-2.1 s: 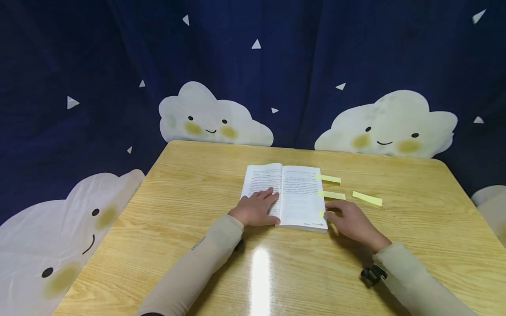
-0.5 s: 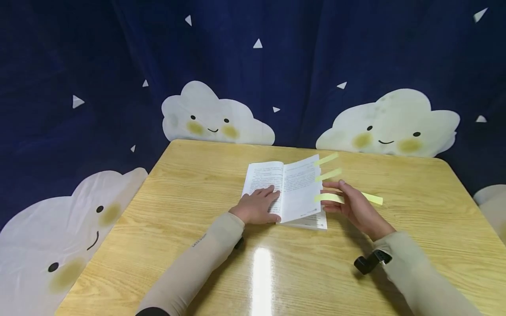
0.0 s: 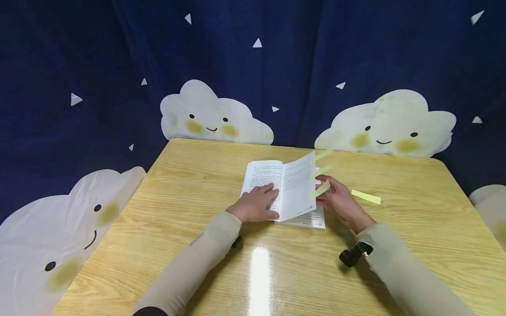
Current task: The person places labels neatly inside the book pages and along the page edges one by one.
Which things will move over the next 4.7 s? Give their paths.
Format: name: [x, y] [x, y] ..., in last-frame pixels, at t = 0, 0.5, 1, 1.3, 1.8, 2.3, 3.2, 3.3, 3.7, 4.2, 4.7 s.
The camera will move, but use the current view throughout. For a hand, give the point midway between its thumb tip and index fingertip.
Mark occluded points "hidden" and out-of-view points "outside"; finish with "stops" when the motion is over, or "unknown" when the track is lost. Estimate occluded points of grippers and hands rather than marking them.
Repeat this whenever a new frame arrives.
left hand: [281, 202] [275, 192] [286, 205] [299, 208] [278, 200] [275, 199] [279, 197] [278, 199] [276, 202] stops
right hand: [317, 186] [307, 183] [298, 179] [291, 181] [286, 191] [301, 199] [307, 209] stops

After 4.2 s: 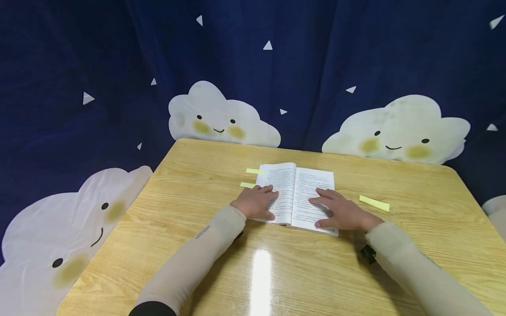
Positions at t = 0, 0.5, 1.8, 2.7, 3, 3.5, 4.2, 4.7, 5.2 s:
right hand: [314, 213] [315, 212] [375, 193] [378, 200] stops

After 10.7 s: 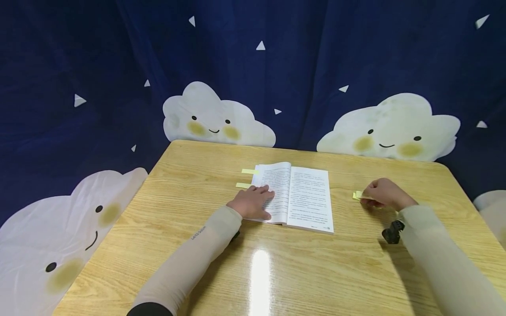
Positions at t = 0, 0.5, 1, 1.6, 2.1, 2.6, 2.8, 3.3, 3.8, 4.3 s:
yellow sticky label: [361, 195] [354, 191] [342, 185] [339, 183] [332, 180] stops
right hand: [366, 197] [361, 191] [346, 185] [341, 182] [336, 179] stops

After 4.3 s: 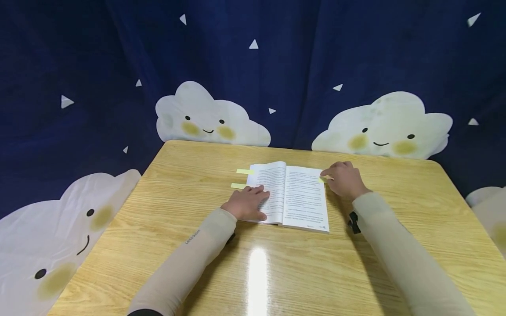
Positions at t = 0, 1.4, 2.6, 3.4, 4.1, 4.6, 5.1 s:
right hand: [328, 177] [327, 183] [362, 177] [370, 190] [369, 193] [363, 194] [362, 196]

